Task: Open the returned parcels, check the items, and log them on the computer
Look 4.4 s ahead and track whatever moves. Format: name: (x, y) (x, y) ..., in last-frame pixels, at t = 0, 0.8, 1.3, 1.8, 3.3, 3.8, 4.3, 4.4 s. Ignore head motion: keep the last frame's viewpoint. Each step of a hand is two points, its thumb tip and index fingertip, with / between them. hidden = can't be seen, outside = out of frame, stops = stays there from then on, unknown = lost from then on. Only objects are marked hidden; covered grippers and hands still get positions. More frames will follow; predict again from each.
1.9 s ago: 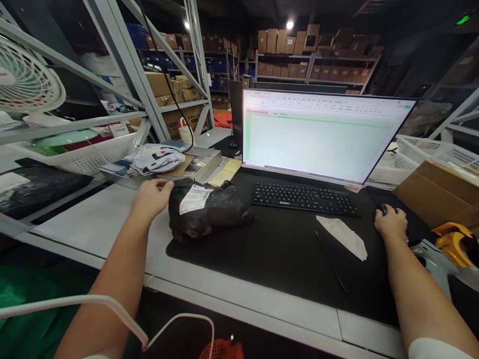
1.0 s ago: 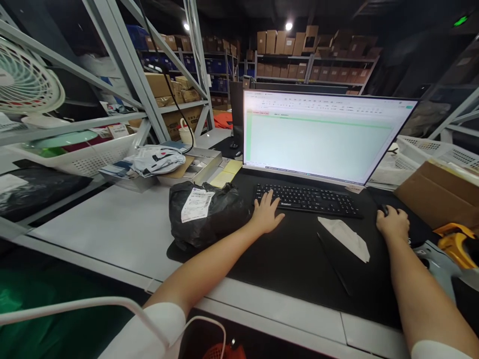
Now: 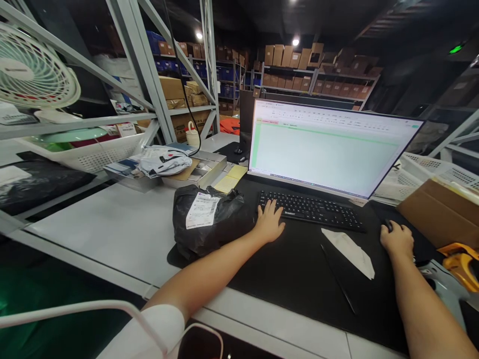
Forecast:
black plastic parcel with white label: (211, 218) (211, 218) (211, 218) (235, 211) (183, 217) (167, 178) (155, 147) (155, 147)
gray barcode scanner: (443, 287) (443, 287) (463, 293) outside (454, 303) stops
black computer mouse: (389, 226) (393, 228) (401, 233) (401, 233) (401, 233) (401, 233) (395, 226) (396, 227)
left hand: (284, 223)/(282, 208) (288, 225)/(291, 212) (189, 194)/(186, 197) (211, 197)/(213, 197) (145, 203)/(147, 202) unknown

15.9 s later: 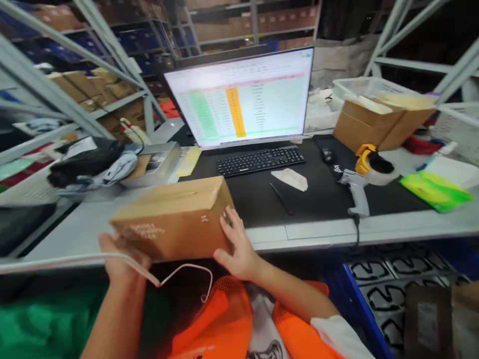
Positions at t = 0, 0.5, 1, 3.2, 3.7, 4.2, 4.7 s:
brown cardboard shipping box: (176, 219) (200, 209) (192, 206) (176, 200) (164, 191) (162, 202) (163, 203)
thin black knife: (281, 198) (281, 198) (281, 198) (281, 198) (275, 190) (225, 211) (204, 218)
right hand: (211, 256)/(215, 219) (213, 296)/(203, 285) (352, 193)/(361, 198) (276, 163)/(280, 162) (280, 196)/(284, 198) (233, 215)/(231, 213) (217, 222)/(209, 213)

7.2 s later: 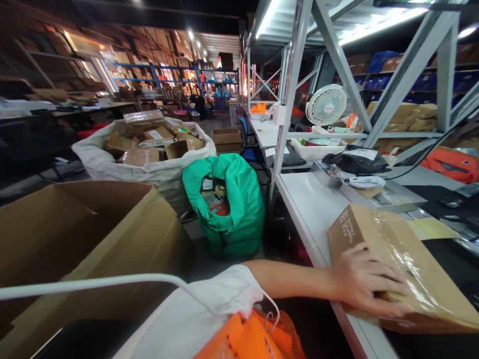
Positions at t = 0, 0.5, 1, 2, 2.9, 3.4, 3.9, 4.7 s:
brown cardboard shipping box: (397, 267) (412, 285) (430, 285) (428, 290) (413, 271) (426, 284) (423, 272) (463, 264)
left hand: (417, 327)/(405, 302) (368, 232)/(364, 214) (394, 287)/(398, 278) (428, 271)/(440, 259) (449, 231)/(450, 234) (417, 266)/(431, 268) (353, 241)/(344, 229) (435, 187)/(431, 193)

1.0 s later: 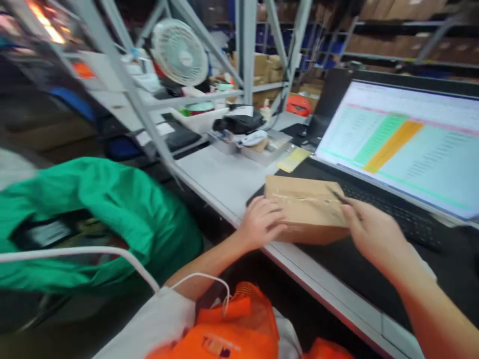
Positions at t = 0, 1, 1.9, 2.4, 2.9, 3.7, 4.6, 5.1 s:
brown cardboard shipping box: (305, 208) (307, 208) (298, 200) (304, 208) (301, 201) (315, 184) (361, 209) (325, 191)
thin black knife: (339, 196) hidden hidden (392, 263) stops
white and pale blue beauty product box: hidden hidden (335, 186) (335, 186) (335, 186) (345, 183) (398, 241) outside
left hand: (290, 225)/(291, 216) (303, 196)/(307, 182) (305, 160)/(307, 161) (297, 199)/(304, 194) (255, 208)/(249, 197) (286, 132)/(288, 137) (380, 169)/(359, 174) (328, 133)/(315, 140)

